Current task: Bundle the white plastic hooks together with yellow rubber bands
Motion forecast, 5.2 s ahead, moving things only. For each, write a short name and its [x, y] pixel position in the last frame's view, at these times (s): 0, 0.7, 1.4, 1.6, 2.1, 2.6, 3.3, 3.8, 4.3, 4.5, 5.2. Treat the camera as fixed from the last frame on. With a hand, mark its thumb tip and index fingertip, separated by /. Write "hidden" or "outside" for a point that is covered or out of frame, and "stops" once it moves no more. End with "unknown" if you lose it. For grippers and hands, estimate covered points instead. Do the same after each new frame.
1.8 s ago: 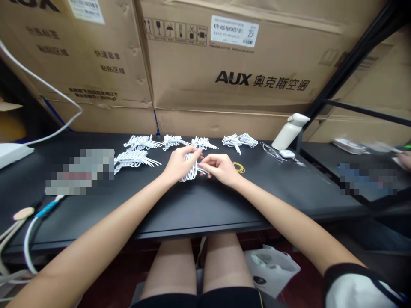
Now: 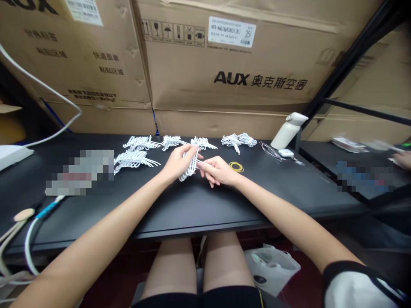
bunch of white plastic hooks: [190, 166] [193, 166] [171, 143] [175, 146] [179, 150] [182, 154] [195, 162] stops
white plastic hook: hidden hidden [194, 163] [194, 163] [194, 164] [211, 157] [217, 145] [215, 153] [218, 147] [214, 142] [209, 146]
left hand: [199, 146]/[201, 152] [206, 153]/[205, 156] [173, 133]/[177, 138] [174, 135]/[177, 139] [179, 137]/[182, 140] [185, 138]/[188, 141] [206, 153]/[206, 152] [205, 152]/[204, 149] [202, 147]/[202, 145] [199, 143]/[199, 145] [202, 148]/[201, 148]
right hand: [197, 164]/[204, 177] [199, 164]/[206, 178] [211, 148]/[210, 154] [207, 164]/[205, 165] [206, 167]/[203, 168] [224, 165]/[219, 158] [212, 146]/[214, 151] [210, 149]/[214, 158] [215, 146]/[216, 153] [215, 144]/[214, 148] [212, 146]/[211, 151]

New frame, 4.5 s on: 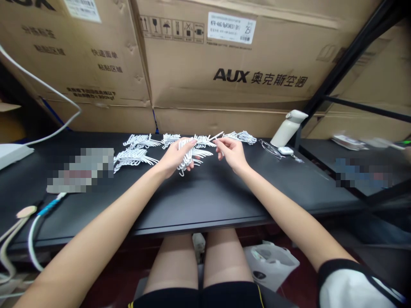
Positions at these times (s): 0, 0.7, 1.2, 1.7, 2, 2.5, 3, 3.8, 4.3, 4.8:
bunch of white plastic hooks: [190, 156] [192, 158] [193, 158] [195, 158] [194, 159] [184, 148] [177, 148] [177, 149] [177, 149] [186, 151]
white plastic hook: [214, 139] [208, 143] [207, 146] [202, 157] hidden hidden hidden hidden hidden hidden
white plastic hook: hidden hidden hidden hidden hidden hidden hidden [197, 159] [205, 159] [213, 142]
left hand: [198, 141]/[199, 143] [202, 145]/[201, 145] [202, 146]/[203, 145] [205, 150]/[203, 145] [207, 152]/[205, 146] [192, 138]/[190, 133] [184, 137]/[183, 142] [182, 137]/[182, 140] [183, 139]/[185, 140] [192, 144]/[193, 142]
right hand: [214, 141]/[213, 145] [212, 144]/[211, 149] [211, 147]/[209, 151] [205, 157]/[202, 161] [203, 159]/[203, 166] [212, 148]/[210, 151] [199, 172]/[191, 164] [207, 165]/[206, 165] [216, 162]/[214, 164] [214, 148]/[216, 147]

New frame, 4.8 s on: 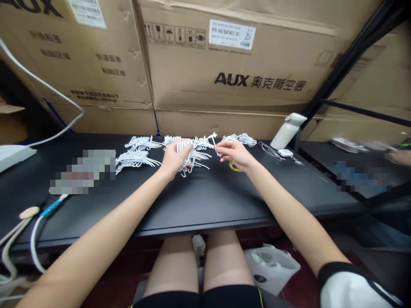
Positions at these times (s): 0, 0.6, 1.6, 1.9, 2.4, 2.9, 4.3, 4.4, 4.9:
bunch of white plastic hooks: [187, 152] [193, 158] [186, 149] [179, 148] [186, 152] [191, 157] stops
white plastic hook: [214, 144] [200, 156] hidden hidden hidden hidden hidden hidden hidden
white plastic hook: [193, 163] [193, 163] [193, 163] [193, 162] [207, 160] [204, 152] [199, 155] stops
left hand: [193, 145]/[194, 143] [199, 150]/[199, 147] [192, 141]/[190, 141] [187, 138]/[185, 139] [194, 143]/[192, 143] [199, 148]/[198, 147] stops
right hand: [214, 149]/[216, 149] [211, 162]/[209, 161] [206, 156]/[205, 160] [206, 166]/[204, 167] [214, 163]/[214, 165] [207, 156]/[209, 158] stops

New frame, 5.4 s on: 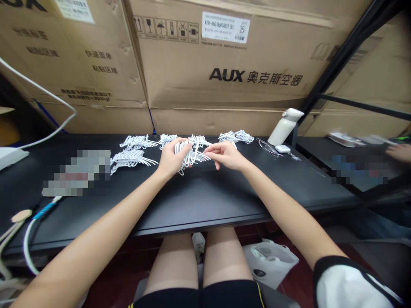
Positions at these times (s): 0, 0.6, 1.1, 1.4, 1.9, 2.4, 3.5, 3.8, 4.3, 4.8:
bunch of white plastic hooks: [187, 155] [187, 154] [168, 147] [170, 149] [183, 155] [189, 160] stops
white plastic hook: [181, 167] [181, 167] [181, 167] [185, 165] [208, 145] [202, 150] [202, 152] [201, 153] [200, 154] [198, 157]
left hand: [193, 144]/[192, 145] [198, 148]/[195, 145] [177, 135]/[172, 138] [179, 136]/[175, 139] [195, 147]/[190, 148] [200, 155]/[196, 152] stops
right hand: [205, 155]/[204, 157] [201, 157]/[202, 159] [197, 164]/[193, 155] [192, 177]/[185, 164] [215, 150]/[211, 150] [209, 152]/[207, 153] [208, 156]/[204, 157] [207, 157]/[204, 158] [205, 159]/[203, 160] [203, 163]/[201, 162]

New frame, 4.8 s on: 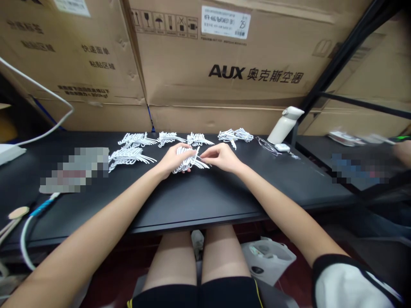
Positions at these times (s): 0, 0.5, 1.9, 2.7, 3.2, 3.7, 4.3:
left hand: [199, 152]/[193, 149] [197, 152]/[192, 146] [198, 152]/[191, 148] [201, 156]/[200, 151] [199, 154]/[199, 154] [199, 152]/[198, 156] [195, 143]/[197, 156]
right hand: [202, 161]/[200, 160] [203, 160]/[201, 160] [199, 159]/[196, 154] [195, 164]/[197, 170] [195, 165]/[198, 171] [195, 164]/[199, 171] [196, 164]/[203, 171]

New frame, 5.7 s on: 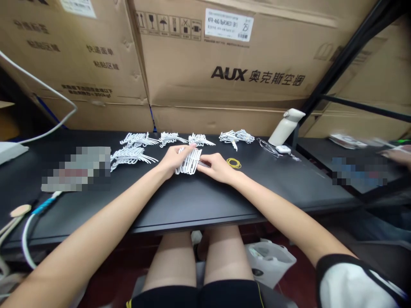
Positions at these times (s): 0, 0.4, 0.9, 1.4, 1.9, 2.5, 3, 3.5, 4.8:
yellow rubber band: hidden hidden hidden hidden [233, 162] [232, 159] [231, 148] [208, 153] [200, 152]
left hand: [197, 145]/[198, 152] [202, 154]/[199, 154] [204, 158]/[200, 153] [194, 141]/[192, 143] [190, 140]/[188, 144] [191, 142]/[189, 144] [191, 141]/[190, 145] [191, 141]/[190, 143] [199, 149]/[195, 145]
right hand: [196, 166]/[201, 171] [197, 167]/[201, 171] [197, 168]/[202, 170] [213, 148]/[212, 150] [232, 161]/[233, 160] [233, 158]/[234, 154] [231, 144]/[234, 142] [211, 149]/[215, 148] [195, 156]/[197, 154]

